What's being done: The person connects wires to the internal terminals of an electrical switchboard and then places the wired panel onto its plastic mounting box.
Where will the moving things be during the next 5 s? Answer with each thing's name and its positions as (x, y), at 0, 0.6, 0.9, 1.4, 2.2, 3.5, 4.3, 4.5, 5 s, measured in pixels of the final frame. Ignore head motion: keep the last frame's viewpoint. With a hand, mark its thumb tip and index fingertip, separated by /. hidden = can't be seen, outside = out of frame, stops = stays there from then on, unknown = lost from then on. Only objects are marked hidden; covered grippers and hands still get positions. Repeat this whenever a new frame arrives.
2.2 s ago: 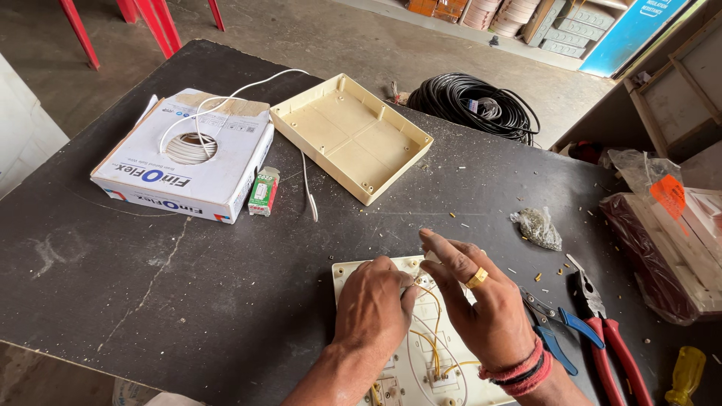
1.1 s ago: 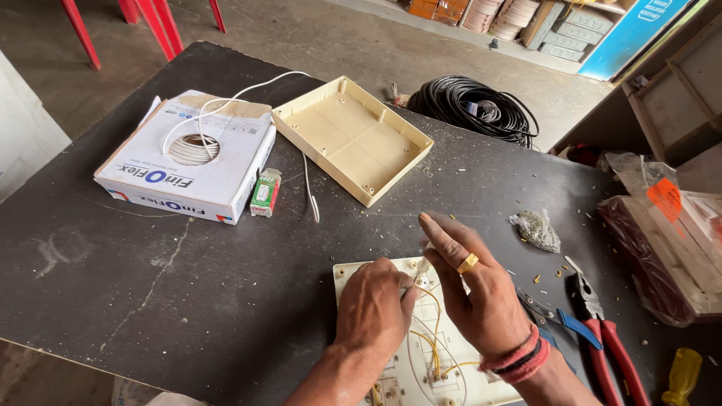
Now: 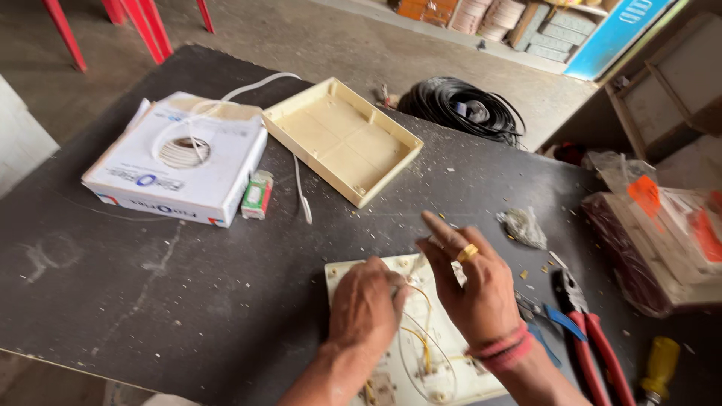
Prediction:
clear tester screwdriver: (420, 264) (444, 265) (428, 264) (427, 263) (416, 268) (424, 264) (449, 274) (454, 263) (429, 263)
left hand: (406, 292)/(396, 285) (405, 293)/(397, 287) (406, 295)/(396, 289) (407, 297)/(397, 291) (406, 296)/(398, 289) (392, 291)/(392, 284) (386, 287)/(393, 284) (391, 289)/(395, 286) (391, 295)/(392, 285)
right hand: (425, 251)/(424, 211) (465, 256)/(465, 227) (451, 261)/(439, 231) (450, 258)/(437, 228) (426, 256)/(422, 233) (418, 271)/(426, 235) (454, 272)/(448, 259) (447, 271)/(455, 240) (436, 279)/(440, 219)

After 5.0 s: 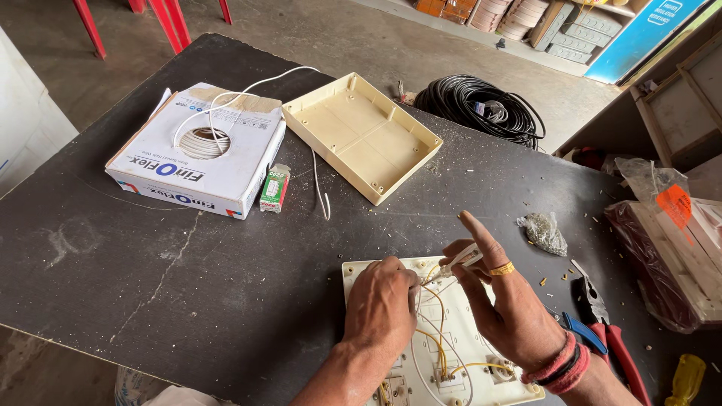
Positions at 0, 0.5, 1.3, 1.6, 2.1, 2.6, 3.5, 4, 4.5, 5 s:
cream switchboard panel: (435, 334) (436, 334) (436, 333) (434, 333) (433, 335) (448, 332) (424, 316) (412, 317) (423, 310) (460, 307)
clear tester screwdriver: (453, 263) (447, 261) (445, 260) (436, 260) (454, 262) (561, 321) (544, 327) stops
left hand: (407, 293)/(409, 283) (413, 292)/(411, 284) (412, 292)/(410, 285) (411, 292)/(409, 285) (408, 285)/(411, 282) (440, 391)/(436, 378) (395, 192)/(418, 199) (401, 198)/(368, 200) (435, 234)/(371, 175) (486, 339)/(485, 321)
right hand: (459, 280)/(467, 217) (453, 279)/(453, 219) (448, 274)/(444, 217) (438, 278)/(426, 235) (467, 271)/(471, 228) (564, 329)/(579, 326) (463, 349)/(465, 313) (465, 347)/(476, 302) (504, 319)/(505, 315) (567, 308)/(550, 298)

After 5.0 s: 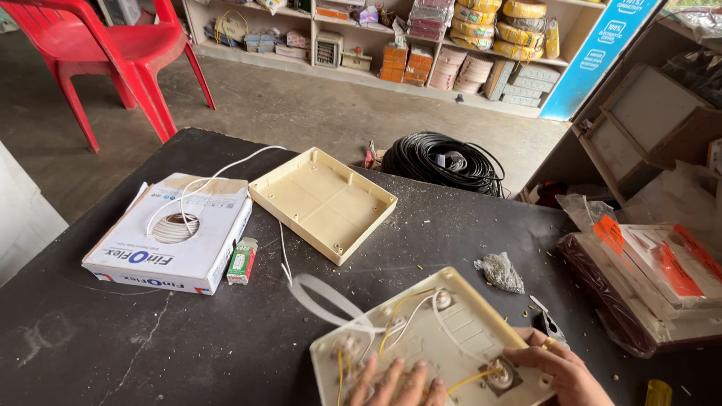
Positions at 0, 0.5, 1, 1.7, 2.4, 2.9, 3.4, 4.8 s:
cream switchboard panel: (420, 361) (472, 304) (605, 244) (632, 244) (658, 242) (682, 241) (505, 311) (419, 371)
beige plastic mounting box: (323, 203) (323, 203) (331, 201) (392, 340) (354, 266) (404, 315) (398, 367) (417, 380)
left hand: (438, 392)/(436, 373) (418, 336)/(417, 304) (361, 263)/(360, 247) (466, 399)/(465, 386) (263, 202)/(294, 200) (424, 369)/(423, 345) (372, 393)/(354, 367) (338, 363)/(311, 336)
right hand: (521, 350)/(509, 341) (500, 340)/(486, 329) (605, 314)/(592, 297) (662, 317)/(632, 298) (688, 314)/(641, 296) (692, 319)/(649, 291) (552, 323)/(522, 317) (487, 344)/(490, 343)

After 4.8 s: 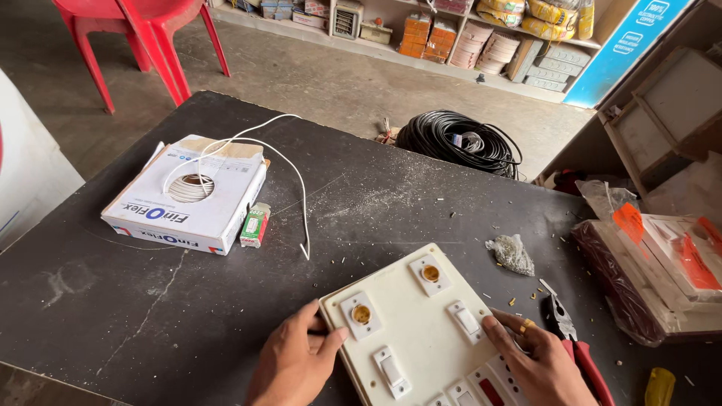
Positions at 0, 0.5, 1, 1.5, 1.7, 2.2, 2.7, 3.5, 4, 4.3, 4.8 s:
cream switchboard panel: (420, 338) (430, 333) (437, 336) (450, 337) (452, 334) (453, 331) (438, 340) (434, 343) (393, 321) stops
beige plastic mounting box: (415, 350) (426, 343) (430, 346) (442, 346) (443, 343) (433, 342) (431, 349) (430, 353) (393, 330) stops
left hand: (342, 325)/(316, 299) (356, 305)/(339, 276) (358, 307)/(340, 275) (357, 314)/(341, 274) (358, 313)/(344, 277) (359, 312)/(347, 282) (353, 312)/(347, 281) (358, 323)/(354, 286) (356, 321)/(321, 296) (359, 323)/(311, 299) (332, 314)/(321, 298)
right hand: (488, 318)/(491, 318) (503, 317)/(499, 315) (510, 319)/(508, 317) (525, 316)/(525, 310) (529, 319)/(530, 310) (529, 323)/(526, 318) (514, 343)/(515, 328) (500, 343)/(502, 329) (460, 344)/(463, 335) (450, 336)/(459, 317) (452, 343)/(464, 322)

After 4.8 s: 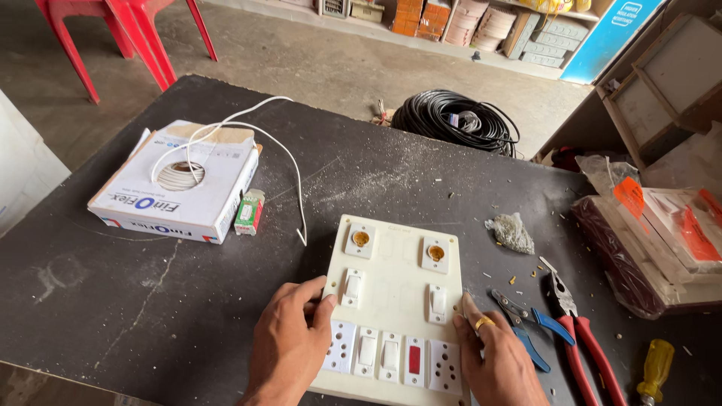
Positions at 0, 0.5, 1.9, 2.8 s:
cream switchboard panel: (393, 307) (390, 310) (400, 312) (397, 325)
beige plastic mounting box: (393, 316) (390, 318) (398, 320) (397, 333)
blue-handled wire stripper: (525, 320) (525, 320) (543, 311) (542, 315)
left hand: (334, 299)/(322, 283) (325, 305)/(316, 302) (352, 292)/(337, 291) (338, 307)/(329, 289)
right hand: (456, 323)/(467, 302) (460, 319)/(464, 305) (488, 328)/(488, 307) (459, 330)/(476, 290)

